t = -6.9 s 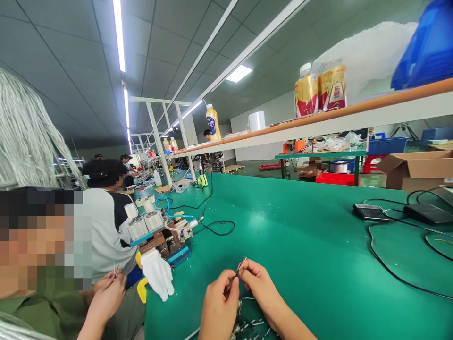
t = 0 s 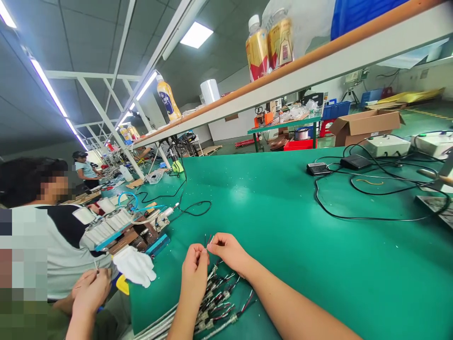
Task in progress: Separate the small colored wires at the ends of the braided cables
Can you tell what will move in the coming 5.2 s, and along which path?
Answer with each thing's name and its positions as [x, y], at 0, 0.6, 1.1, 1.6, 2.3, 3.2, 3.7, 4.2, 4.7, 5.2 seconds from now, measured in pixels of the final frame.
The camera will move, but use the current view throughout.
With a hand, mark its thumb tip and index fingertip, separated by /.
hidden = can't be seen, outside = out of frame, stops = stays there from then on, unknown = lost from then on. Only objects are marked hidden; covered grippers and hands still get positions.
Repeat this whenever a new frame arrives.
silver braided cable with colored wire ends: [207, 246] [206, 247] [203, 249] [205, 251] [201, 245] [208, 244] [208, 245] [165, 302] [210, 254] [207, 255]
left hand: [206, 248]/[206, 254] [206, 249]/[206, 253] [203, 250]/[204, 253] [205, 252]/[206, 256] [203, 252]/[210, 244] [211, 253]/[215, 252] [210, 254]/[216, 262] [206, 257]/[209, 272] [206, 260]/[212, 276] [204, 260]/[211, 273]
right hand: [207, 247]/[214, 251] [209, 236]/[213, 246] [201, 235]/[208, 247] [199, 243]/[211, 250] [200, 249]/[205, 256] [207, 245]/[213, 252] [205, 245]/[212, 253] [206, 246]/[211, 253] [211, 237]/[213, 246] [210, 235]/[211, 244]

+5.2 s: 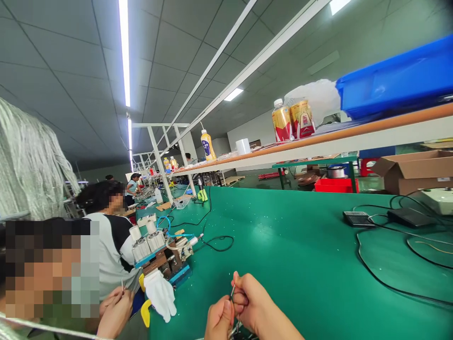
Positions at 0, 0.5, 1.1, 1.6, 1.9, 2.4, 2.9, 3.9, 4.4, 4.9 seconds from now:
silver braided cable with colored wire ends: [231, 295] [234, 286] [231, 288] [234, 289] [233, 288] [235, 289] [229, 284] [197, 285] stops
left hand: [229, 299]/[234, 319] [234, 295]/[236, 318] [236, 293]/[240, 305] [239, 294]/[241, 309] [236, 292]/[237, 312] [239, 296]/[242, 316] [229, 293]/[238, 309] unknown
right hand: [235, 273]/[237, 282] [239, 263]/[243, 275] [240, 269]/[238, 278] [233, 280]/[237, 290] [235, 270]/[240, 282] [254, 241]/[256, 250] [229, 286]/[235, 292] [220, 281]/[218, 274] [198, 334]/[198, 314] outside/[202, 329]

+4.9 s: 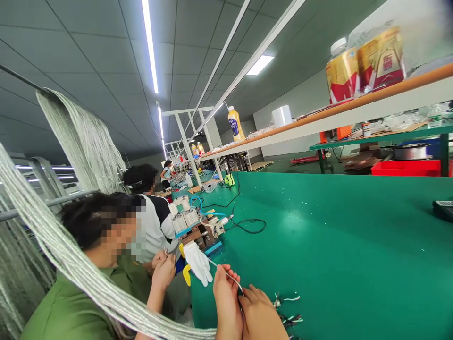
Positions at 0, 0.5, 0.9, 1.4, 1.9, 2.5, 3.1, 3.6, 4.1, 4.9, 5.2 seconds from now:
silver braided cable with colored wire ends: [230, 257] [230, 256] [231, 261] [236, 263] [242, 260] [242, 260] [242, 260] [240, 260] [240, 261] [235, 254] [232, 252]
right hand: [244, 314]/[237, 298] [239, 314]/[233, 290] [237, 315]/[236, 287] [239, 312]/[233, 291] [239, 310]/[232, 284] [240, 309]/[233, 280] [238, 307]/[234, 279] [244, 314]/[233, 287] [240, 314]/[233, 284] [243, 301]/[233, 285] [244, 310]/[226, 282]

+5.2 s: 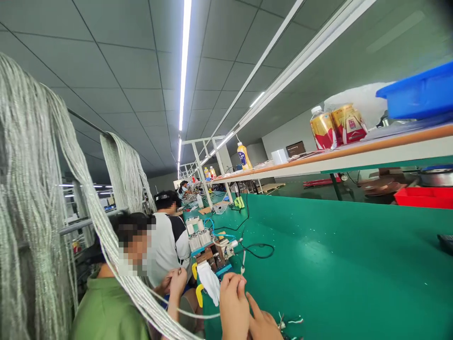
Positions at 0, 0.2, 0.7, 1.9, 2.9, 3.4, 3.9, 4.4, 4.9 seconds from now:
silver braided cable with colored wire ends: [242, 270] [205, 241] [192, 254] [231, 268] [246, 269] [253, 270] [254, 272] [254, 273] [257, 274]
silver braided cable with colored wire ends: hidden hidden hidden hidden [252, 291] [258, 294] stops
left hand: [235, 270]/[235, 266] [208, 244]/[213, 244] [195, 228]/[195, 234] [200, 255]/[201, 260] [251, 291]/[253, 295] [257, 295]/[258, 299] [259, 298]/[257, 303] stops
right hand: [254, 331]/[237, 302] [254, 336]/[238, 315] [250, 337]/outside [251, 316]/[248, 312] [265, 292]/[261, 291] [261, 294]/[260, 296] stops

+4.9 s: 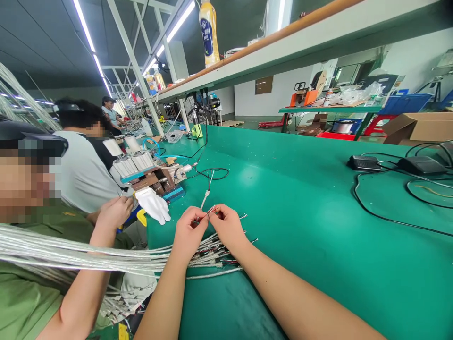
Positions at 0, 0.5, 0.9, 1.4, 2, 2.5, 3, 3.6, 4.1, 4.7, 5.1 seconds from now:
left hand: [208, 217]/[206, 220] [208, 217]/[207, 221] [207, 216]/[206, 220] [206, 215]/[205, 219] [207, 216]/[206, 220] [209, 218]/[208, 224] [207, 218]/[206, 224] [207, 218]/[205, 222] [204, 215]/[204, 219] [200, 213]/[200, 218] [204, 217]/[204, 222]
right hand: [210, 214]/[209, 216] [212, 213]/[211, 215] [211, 214]/[208, 215] [209, 213]/[208, 214] [210, 214]/[209, 215] [212, 214]/[212, 215] [226, 202]/[226, 205] [212, 207]/[212, 207] [213, 210]/[215, 210] [210, 209]/[214, 210] [206, 212]/[209, 216]

